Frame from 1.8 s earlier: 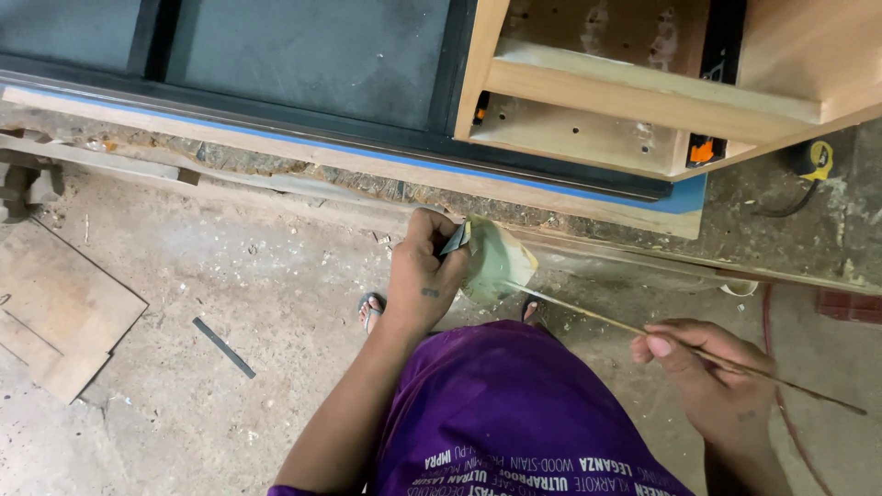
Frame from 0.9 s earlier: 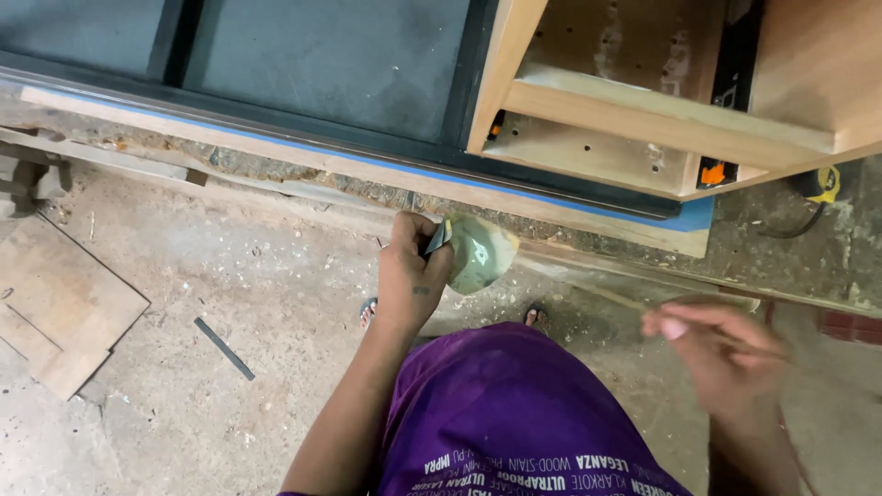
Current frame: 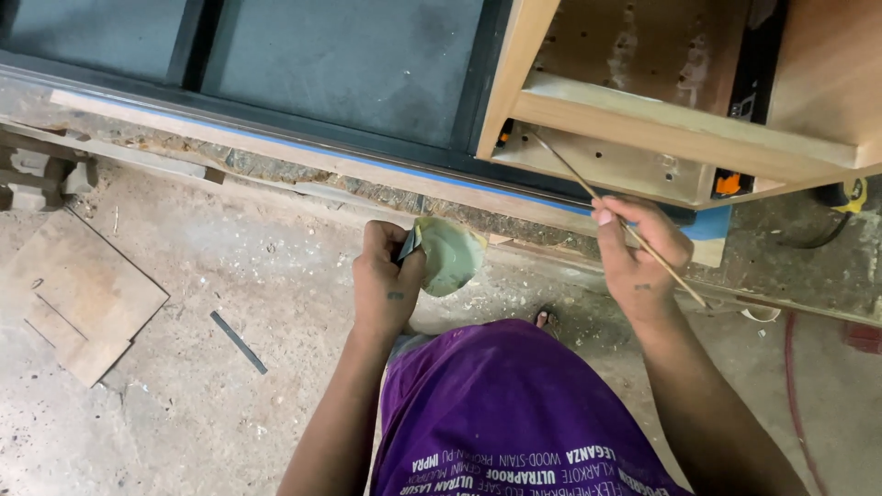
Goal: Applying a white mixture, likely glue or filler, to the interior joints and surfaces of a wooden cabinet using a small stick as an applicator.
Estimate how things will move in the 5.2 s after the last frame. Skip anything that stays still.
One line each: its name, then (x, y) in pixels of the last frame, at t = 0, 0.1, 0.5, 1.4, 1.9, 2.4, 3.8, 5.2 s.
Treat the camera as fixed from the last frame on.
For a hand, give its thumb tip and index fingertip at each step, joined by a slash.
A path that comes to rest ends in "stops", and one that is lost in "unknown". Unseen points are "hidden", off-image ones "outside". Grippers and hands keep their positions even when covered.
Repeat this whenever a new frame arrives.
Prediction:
small cut plastic cup of white mixture: (448, 256) (447, 255) (445, 252) (441, 257) (448, 256) (441, 260) (427, 264) (422, 264)
long thin wooden applicator stick: (619, 220) (625, 222) (631, 218) (629, 223) (624, 222) (605, 219) (600, 194) (608, 188)
left hand: (411, 256)/(401, 244) (411, 256)/(400, 243) (408, 253)/(398, 241) (407, 253)/(395, 243) (413, 253)/(403, 242) (404, 259)/(392, 247) (392, 263)/(381, 254) (384, 262)/(373, 262)
right hand: (604, 208)/(605, 201) (610, 210)/(610, 202) (616, 208)/(615, 201) (615, 210)/(615, 205) (608, 211)/(607, 205) (590, 206)/(589, 202) (587, 179)/(583, 177) (592, 169)/(587, 163)

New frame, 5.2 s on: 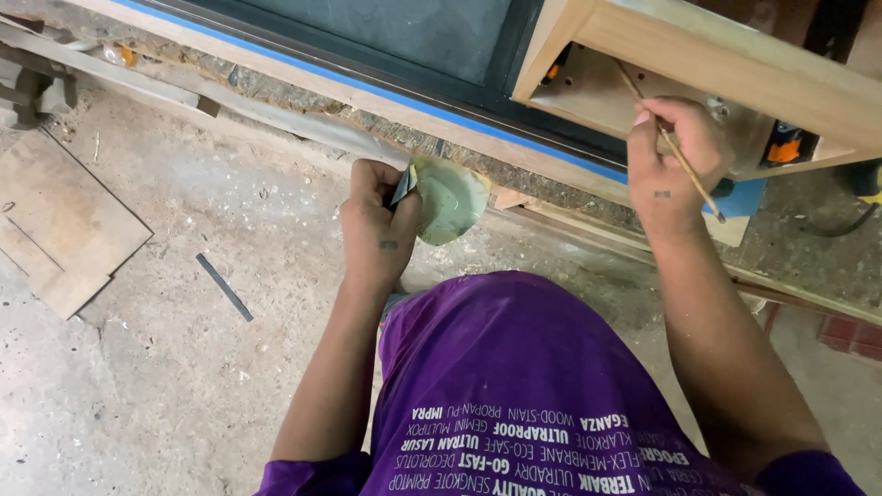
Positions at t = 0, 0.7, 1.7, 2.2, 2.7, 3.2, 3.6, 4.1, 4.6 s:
small cut plastic cup of white mixture: (448, 200) (450, 198) (437, 201) (446, 200) (452, 203) (478, 201) (484, 205) (508, 205) (530, 193)
long thin wooden applicator stick: (664, 134) (668, 134) (656, 111) (660, 121) (669, 128) (674, 182) (655, 185) (640, 176) (722, 200)
left hand: (407, 194)/(395, 192) (407, 195)/(394, 191) (394, 204)/(381, 200) (404, 200)/(390, 195) (412, 197)/(398, 193) (440, 194)/(429, 182) (452, 194)/(444, 182) (476, 189)/(468, 176) (498, 175)/(492, 161)
right hand: (650, 111)/(646, 102) (650, 110)/(643, 104) (647, 93)/(639, 82) (645, 101)/(637, 89) (653, 105)/(643, 95) (655, 158)/(650, 154) (643, 167)/(639, 162) (630, 159)/(631, 155) (706, 177)/(705, 165)

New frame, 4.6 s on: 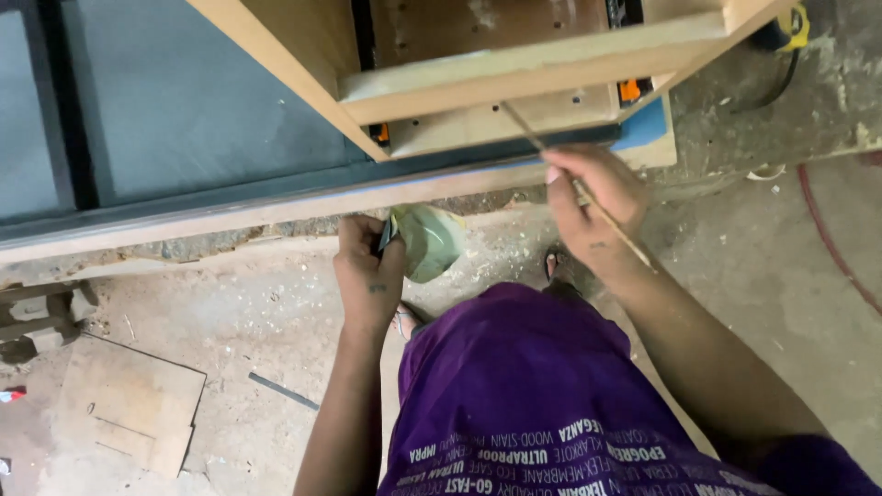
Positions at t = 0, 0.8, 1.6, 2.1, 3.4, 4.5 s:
small cut plastic cup of white mixture: (429, 242) (471, 236) (513, 226) (498, 221) (464, 227) (461, 216)
long thin wooden applicator stick: (576, 183) (626, 208) (705, 329) (717, 329) (619, 196) (617, 200)
left hand: (392, 244)/(379, 235) (435, 226)/(425, 215) (475, 217)/(456, 217) (463, 217)/(446, 215) (428, 220)/(416, 212) (423, 210)/(412, 200)
right hand: (551, 169)/(543, 161) (614, 197)/(605, 188) (663, 301)/(660, 298) (683, 312)/(666, 315) (602, 170)/(596, 155) (600, 183)/(594, 166)

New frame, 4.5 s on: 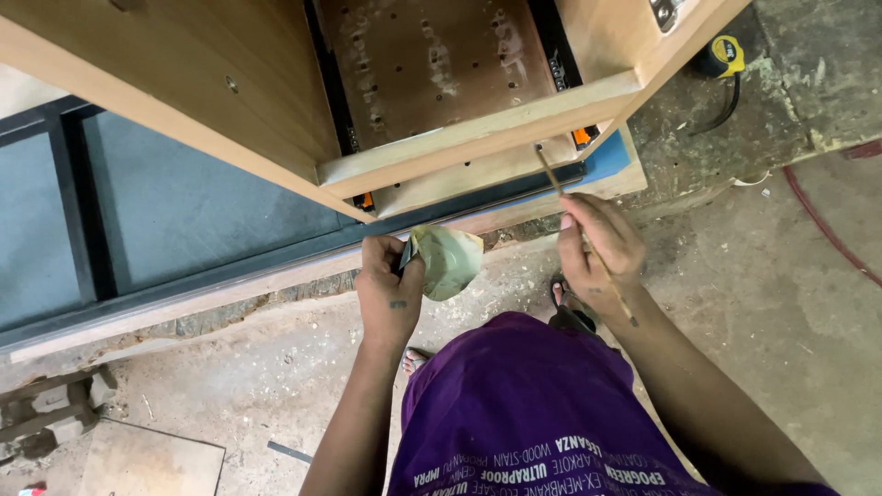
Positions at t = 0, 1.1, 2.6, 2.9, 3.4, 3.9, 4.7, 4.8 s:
small cut plastic cup of white mixture: (446, 262) (486, 223) (495, 225) stops
long thin wooden applicator stick: (583, 231) (610, 235) (572, 187) (569, 186) (563, 197) (563, 189) (567, 187) (572, 186)
left hand: (411, 261)/(399, 253) (445, 232)/(431, 224) (468, 204)/(455, 204) stops
right hand: (565, 218)/(557, 204) (602, 238)/(596, 228) (567, 187)/(561, 179) (565, 185)/(562, 178) (561, 196)/(558, 190) (560, 189)/(556, 184) (566, 181)/(558, 177) (570, 182)/(564, 179)

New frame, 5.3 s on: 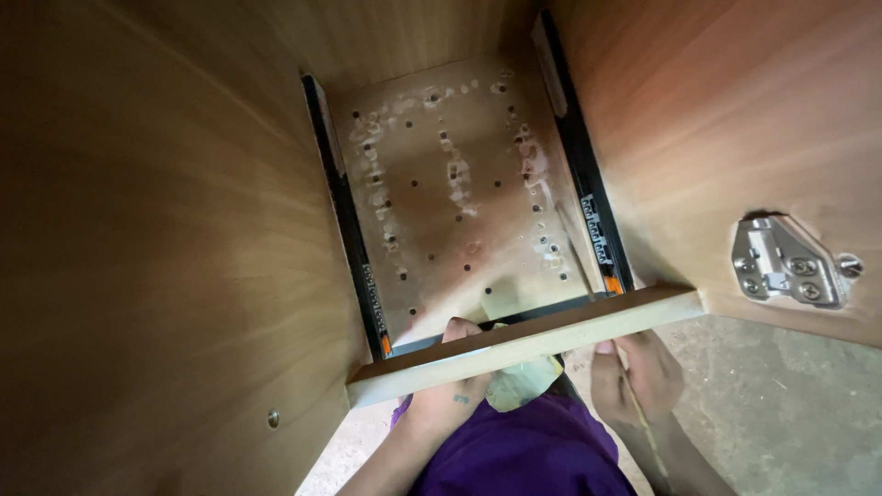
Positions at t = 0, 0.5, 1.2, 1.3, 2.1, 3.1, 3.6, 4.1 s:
small cut plastic cup of white mixture: (522, 378) (526, 378) (530, 370) (534, 363) (530, 368) (519, 378) stops
long thin wooden applicator stick: (613, 339) (596, 323) (714, 406) (746, 446) (706, 492) (583, 315) (566, 303) (573, 297)
left hand: (496, 350)/(477, 344) (493, 351)/(479, 344) (503, 341)/(479, 332) (507, 337)/(482, 325) (499, 337)/(474, 332) stops
right hand: (612, 340)/(606, 334) (590, 311)/(579, 293) (692, 382)/(687, 386) (732, 435)/(734, 444) (666, 457)/(653, 457) (583, 330)/(582, 306) (559, 308)/(563, 283) (561, 298)/(564, 271)

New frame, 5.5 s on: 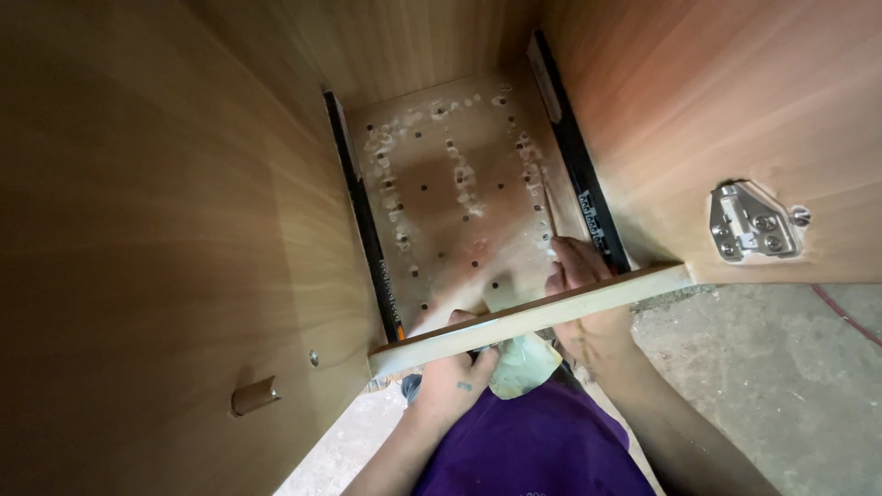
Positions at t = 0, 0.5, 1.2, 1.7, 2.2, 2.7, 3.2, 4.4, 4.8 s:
small cut plastic cup of white mixture: (522, 364) (523, 364) (523, 363) (523, 354) (542, 360) (549, 372) (542, 381) (541, 367) (538, 369)
long thin wooden applicator stick: (564, 271) (554, 280) (550, 260) (588, 293) (695, 474) outside outside (688, 419) (655, 412)
left hand: (494, 343)/(485, 324) (496, 344)/(488, 324) (493, 348)/(492, 324) (493, 333)/(480, 319) (508, 348)/(501, 350) (511, 365)/(499, 355) (505, 374)/(493, 369) (506, 353)/(499, 339) (502, 352)/(497, 339)
right hand: (556, 269)/(549, 245) (549, 278)/(550, 252) (542, 266)/(542, 236) (583, 319)/(586, 297) (652, 440)/(638, 433) (702, 484)/(684, 473) outside (662, 394)/(650, 375) (633, 378)/(621, 366)

